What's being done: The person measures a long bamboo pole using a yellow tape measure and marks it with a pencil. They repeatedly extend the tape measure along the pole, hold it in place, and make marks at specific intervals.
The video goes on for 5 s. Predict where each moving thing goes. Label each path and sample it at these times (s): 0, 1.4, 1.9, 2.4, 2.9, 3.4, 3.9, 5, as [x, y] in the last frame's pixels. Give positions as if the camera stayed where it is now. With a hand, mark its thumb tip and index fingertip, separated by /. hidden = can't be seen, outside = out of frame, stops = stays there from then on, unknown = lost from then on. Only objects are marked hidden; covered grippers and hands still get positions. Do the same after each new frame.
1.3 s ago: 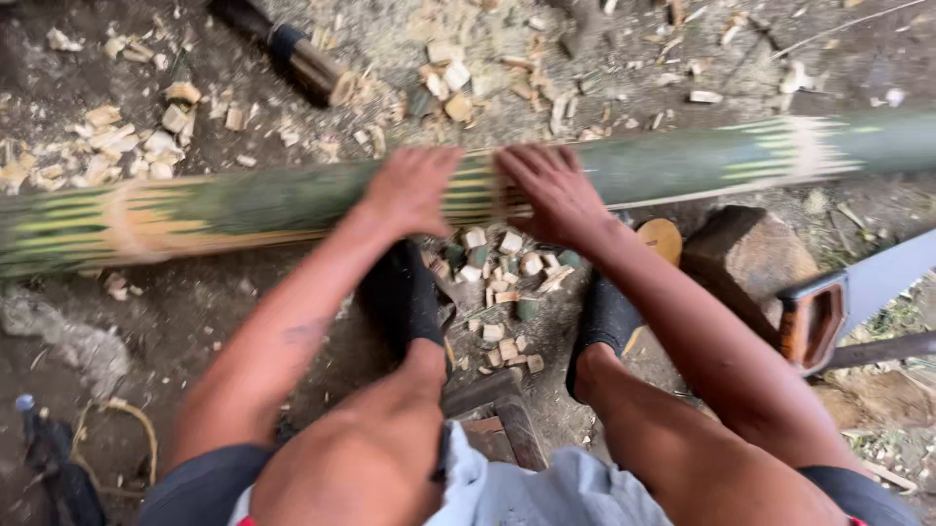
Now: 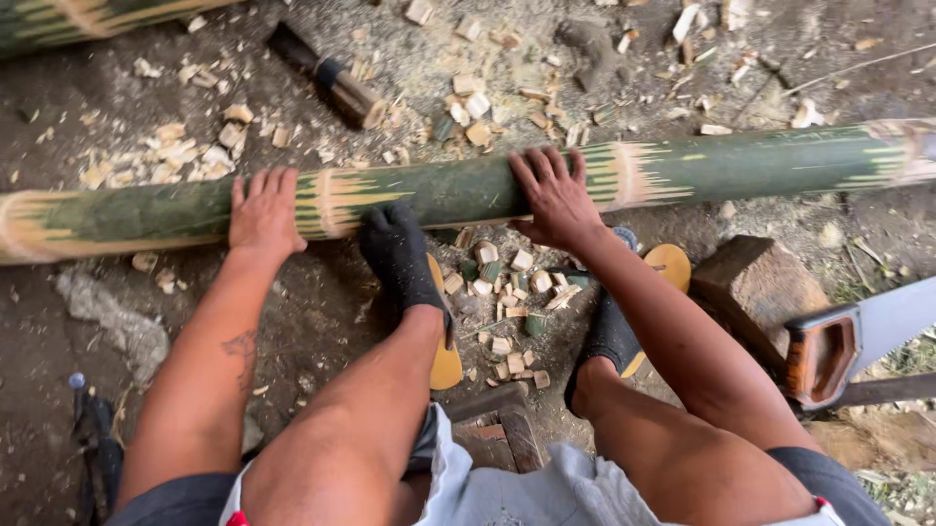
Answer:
yellow and black tape measure: hidden [576, 289] [555, 261] [515, 255] [450, 260] [603, 256] [635, 245] [618, 275]
left hand: [303, 248]/[291, 173] [643, 244]/[602, 271] [611, 238]/[588, 256] [577, 240]/[551, 261] [493, 250]/[468, 279] [662, 235]/[633, 257] [705, 223]/[673, 243] [673, 249]/[644, 266]
right hand: [516, 227]/[519, 155] [641, 284]/[640, 273] [664, 225]/[648, 232] [790, 196]/[776, 209] outside [912, 184]/[886, 188] [923, 181]/[901, 187] [740, 367]/[743, 365]

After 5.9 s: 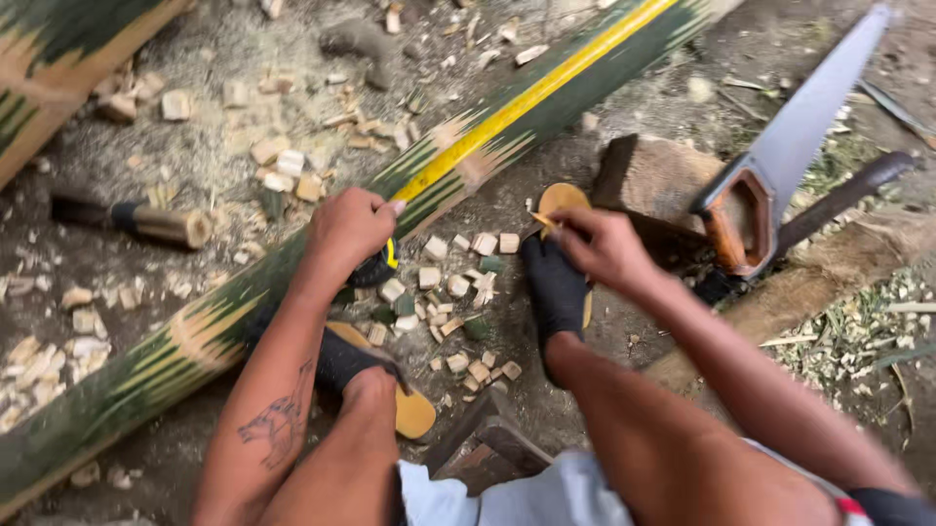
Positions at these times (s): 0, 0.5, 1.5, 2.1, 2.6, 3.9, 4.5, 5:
yellow and black tape measure: [374, 262] [350, 277] [349, 281] [349, 283] [346, 286] [387, 284] [365, 288] [337, 280]
short yellow pencil: [546, 221] [472, 156] [472, 148] [470, 149] [467, 151] hidden hidden [532, 159]
left hand: [397, 203]/[381, 226] [354, 214]/[339, 227] [352, 221]/[336, 228] [351, 220]/[336, 226] [352, 221]/[337, 231] [437, 234]/[420, 259] [408, 241]/[400, 268] [378, 225]/[369, 253]
right hand: [551, 230]/[550, 216] [464, 159]/[475, 147] [462, 152]/[463, 149] [463, 153]/[459, 147] [462, 152]/[455, 149] [614, 71]/[600, 71] [540, 131]/[529, 138] [517, 177]/[528, 186]

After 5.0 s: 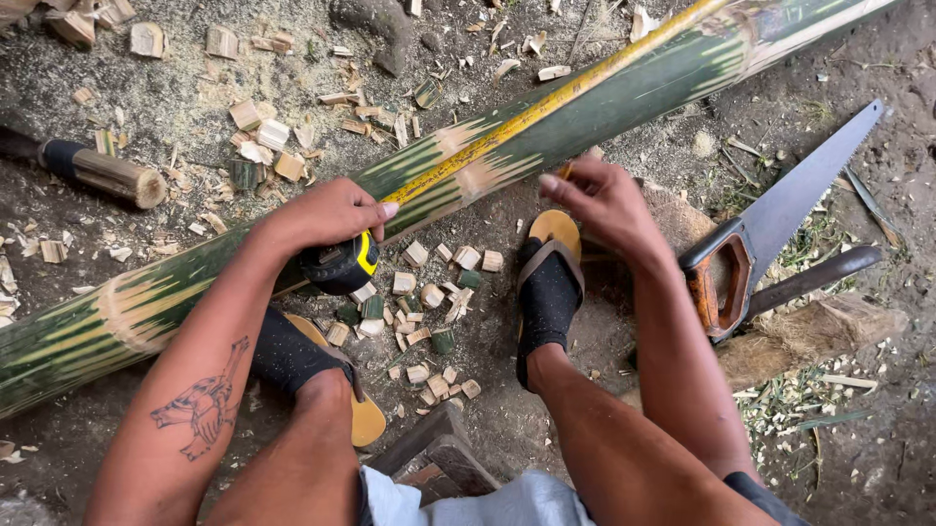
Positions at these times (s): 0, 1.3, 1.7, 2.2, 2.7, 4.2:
yellow and black tape measure: [342, 262] [363, 265] [371, 284] [378, 283] [368, 283] [371, 279]
short yellow pencil: [565, 171] [552, 133] [553, 139] hidden hidden [657, 89]
left hand: [394, 211]/[379, 238] [403, 207]/[364, 237] [396, 228]/[354, 238] [396, 226]/[358, 235] [393, 227]/[351, 237] [399, 223]/[362, 233]
right hand: [548, 187]/[555, 197] [519, 157]/[529, 146] [521, 161]/[530, 146] [503, 167]/[518, 156] [503, 167]/[524, 156] [645, 89]/[644, 90]

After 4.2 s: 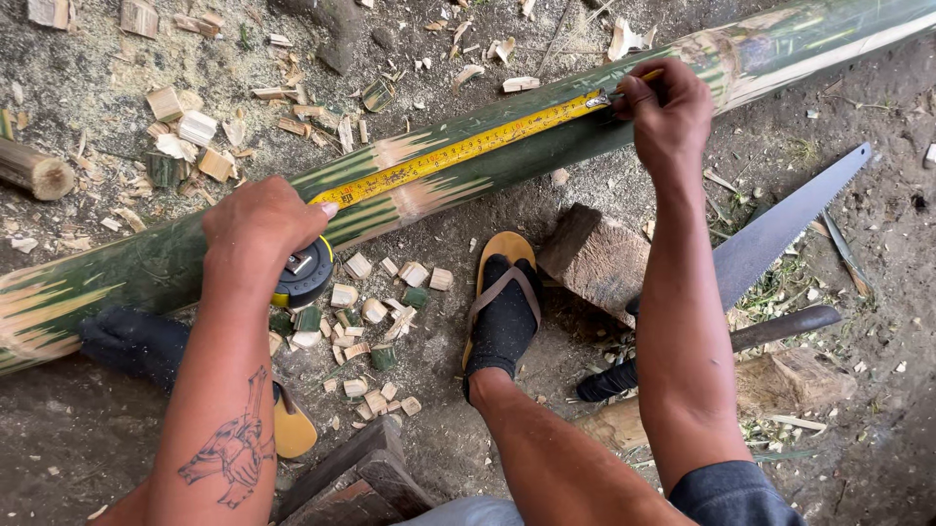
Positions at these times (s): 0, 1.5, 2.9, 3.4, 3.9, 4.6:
yellow and black tape measure: [300, 270] [311, 271] [85, 354] [177, 304] [189, 303] [200, 301]
short yellow pencil: [643, 79] [688, 53] hidden hidden [280, 232] [266, 224]
left hand: [334, 209]/[293, 215] [335, 212]/[297, 211] [150, 285]/[113, 313] [183, 250]/[145, 251] [172, 258]/[159, 255] [184, 258]/[166, 255]
right hand: [630, 78]/[629, 79] [693, 30]/[674, 36] [434, 134]/[443, 117] [430, 132]/[431, 98] [260, 193]/[282, 232] [256, 228]/[256, 222]

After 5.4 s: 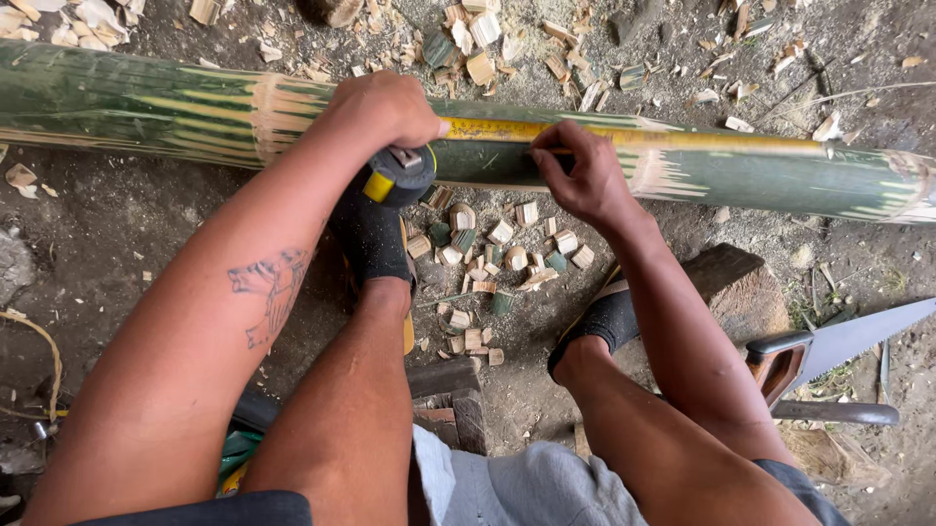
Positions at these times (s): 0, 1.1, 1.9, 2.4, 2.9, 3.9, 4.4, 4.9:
yellow and black tape measure: [398, 172] [400, 164] [400, 166] [401, 161] [510, 173] [524, 196] [520, 187] [515, 184]
short yellow pencil: [556, 150] [546, 154] [547, 162] [731, 192] [925, 223] [877, 200] hidden hidden
left hand: [446, 128]/[404, 119] [440, 118]/[404, 102] [442, 119]/[402, 102] [446, 115]/[403, 102] [582, 129]/[540, 163] [599, 176]/[556, 201] [589, 172]/[545, 188] [586, 170]/[546, 184]
right hand: [540, 154]/[543, 154] [541, 155]/[539, 157] [542, 159]/[539, 161] [552, 169]/[546, 172] [905, 205]/[908, 202] [886, 187]/[874, 188] [736, 168]/[731, 159] [728, 168]/[724, 166]

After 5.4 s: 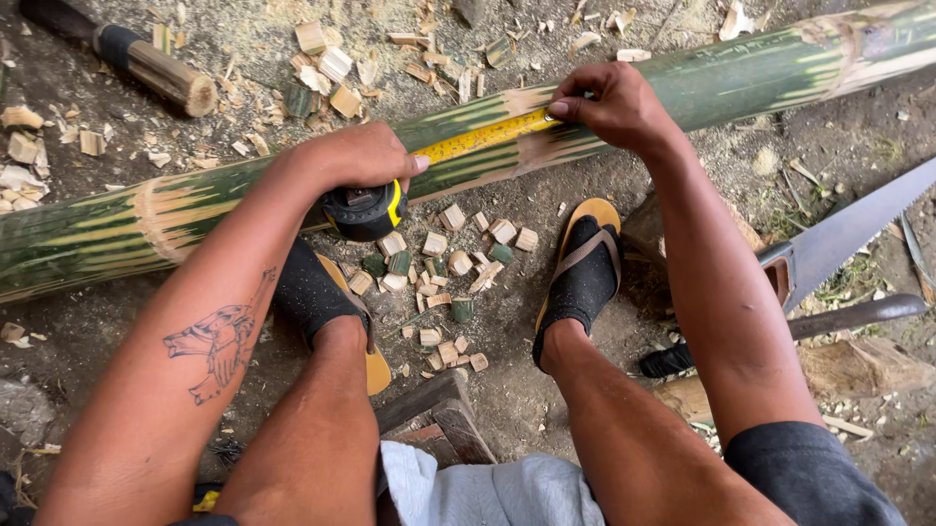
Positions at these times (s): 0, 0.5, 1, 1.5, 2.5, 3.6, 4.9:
yellow and black tape measure: [366, 206] [386, 204] [399, 196] [405, 191] [405, 178] [284, 136] [130, 112]
left hand: [424, 167]/[404, 191] [430, 159]/[397, 173] [431, 157]/[404, 154] [427, 156]/[404, 155] [428, 120]/[411, 147] outside outside
right hand: [554, 109]/[559, 104] [562, 98]/[565, 92] [558, 87]/[564, 86] [558, 78]/[562, 69] [509, 84]/[511, 73] [282, 179]/[274, 137] [95, 161]/[99, 112]

